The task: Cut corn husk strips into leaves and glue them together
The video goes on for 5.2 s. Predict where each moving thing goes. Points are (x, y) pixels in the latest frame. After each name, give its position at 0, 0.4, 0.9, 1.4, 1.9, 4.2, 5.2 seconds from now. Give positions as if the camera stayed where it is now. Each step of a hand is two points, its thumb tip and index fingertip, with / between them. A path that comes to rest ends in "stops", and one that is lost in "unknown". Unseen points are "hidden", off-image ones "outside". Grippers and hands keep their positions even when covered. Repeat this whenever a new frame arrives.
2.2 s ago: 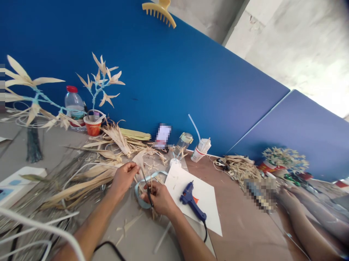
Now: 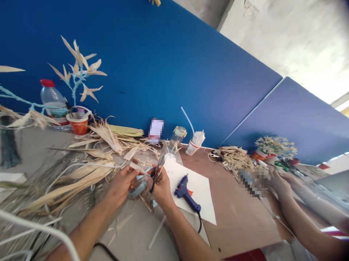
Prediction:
black-handled scissors: (156, 174) (165, 167) (167, 165) (151, 177) (149, 178) (149, 178) (160, 170)
pale corn husk leaf strip: (137, 169) (142, 172) (150, 177) (141, 167) (143, 169) (142, 168) (145, 174)
left hand: (142, 169)/(139, 171) (143, 172)/(142, 176) (150, 182)/(147, 188) (144, 172)/(141, 176) (146, 173)/(141, 176) (144, 173)/(138, 181) (143, 173)/(139, 176)
right hand: (146, 178)/(152, 167) (155, 172)/(160, 165) (157, 170)/(161, 164) (144, 179)/(145, 174) (140, 182)/(141, 179) (140, 182)/(141, 184) (151, 174)/(156, 168)

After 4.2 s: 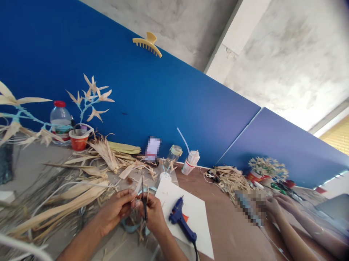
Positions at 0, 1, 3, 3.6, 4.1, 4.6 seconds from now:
black-handled scissors: (144, 199) (156, 190) (138, 209) (138, 209) (137, 210) (135, 211)
pale corn husk leaf strip: (138, 188) (141, 195) (126, 187) (125, 186) (124, 186) (121, 186)
left hand: (139, 193)/(132, 202) (139, 193)/(134, 196) (124, 182)/(122, 187) (124, 182)/(122, 186) (123, 182)/(122, 186) (120, 179)/(120, 187)
right hand: (135, 203)/(135, 206) (146, 195)/(151, 188) (133, 218)/(134, 213) (132, 217)/(133, 215) (129, 218)/(132, 216) (126, 222)/(131, 220)

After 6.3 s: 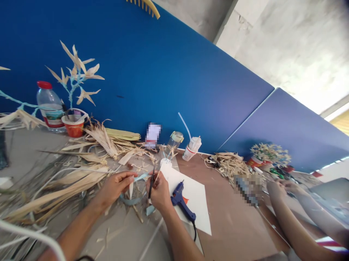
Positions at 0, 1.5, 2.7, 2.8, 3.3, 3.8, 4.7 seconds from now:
black-handled scissors: (152, 181) (137, 181) (136, 186) stops
pale corn husk leaf strip: (131, 188) (130, 170) (138, 177) (138, 177) (140, 181) (142, 187) (137, 170)
left hand: (136, 177)/(136, 175) (129, 172)/(126, 172) (130, 171)/(136, 173) (131, 173)/(136, 175) (137, 182)/(141, 182) (143, 191)/(143, 192) (137, 176)/(134, 180)
right hand: (147, 182)/(149, 175) (139, 182)/(142, 168) (152, 167)/(150, 172) (150, 171)/(149, 174) (149, 181)/(147, 180) (145, 188)/(144, 186) (160, 171)/(158, 165)

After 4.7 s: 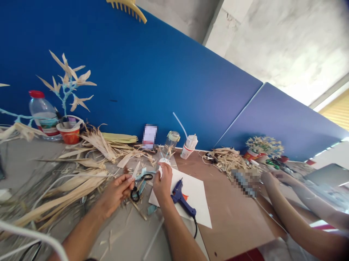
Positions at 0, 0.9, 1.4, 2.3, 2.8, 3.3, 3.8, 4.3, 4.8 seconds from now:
pale corn husk leaf strip: (135, 172) (119, 163) (119, 163) (111, 163) (115, 163) stops
left hand: (136, 177)/(133, 182) (120, 170)/(120, 173) (119, 169)/(119, 173) (114, 168)/(113, 172) (116, 169)/(115, 174) (116, 170)/(117, 174) (116, 170)/(117, 174) (117, 170)/(117, 174) (119, 170)/(120, 176)
right hand: (158, 171)/(156, 165) (157, 161)/(155, 163) (145, 163)/(142, 164) (138, 157)/(132, 156) (149, 155)/(147, 159) (147, 161)/(141, 160) (141, 160)/(139, 152) (143, 156)/(140, 154) (140, 147)/(138, 148)

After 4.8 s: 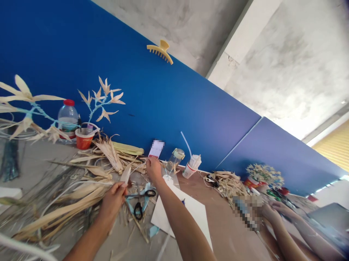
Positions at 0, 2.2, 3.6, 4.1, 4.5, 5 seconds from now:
wide yellow-green corn husk: (128, 149) (129, 177) (139, 189) (127, 187) (125, 182) (147, 168)
right hand: (147, 160)/(145, 160) (141, 181)/(141, 188) (145, 188)/(145, 189) (170, 176)/(166, 181) (182, 176)/(175, 175) (156, 176)/(152, 176)

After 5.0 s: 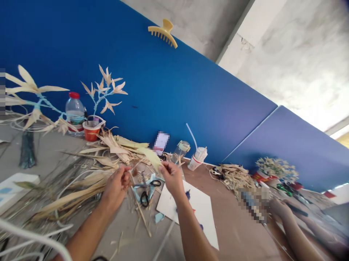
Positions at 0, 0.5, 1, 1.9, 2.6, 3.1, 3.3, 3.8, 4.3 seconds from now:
pale corn husk leaf strip: hidden hidden hidden (147, 182) (147, 174) (146, 173) (150, 179) (144, 173) (144, 176)
wide yellow-green corn husk: (152, 159) (131, 143) stops
left hand: (126, 164)/(131, 169) (115, 162)/(119, 167) unknown
right hand: (160, 167)/(157, 166) (138, 153)/(135, 152) (132, 173)/(132, 176) (152, 173)/(152, 176) (162, 171)/(159, 172) (156, 179)/(154, 174) (156, 179)/(155, 174) (156, 179)/(156, 173) (153, 184)/(149, 176)

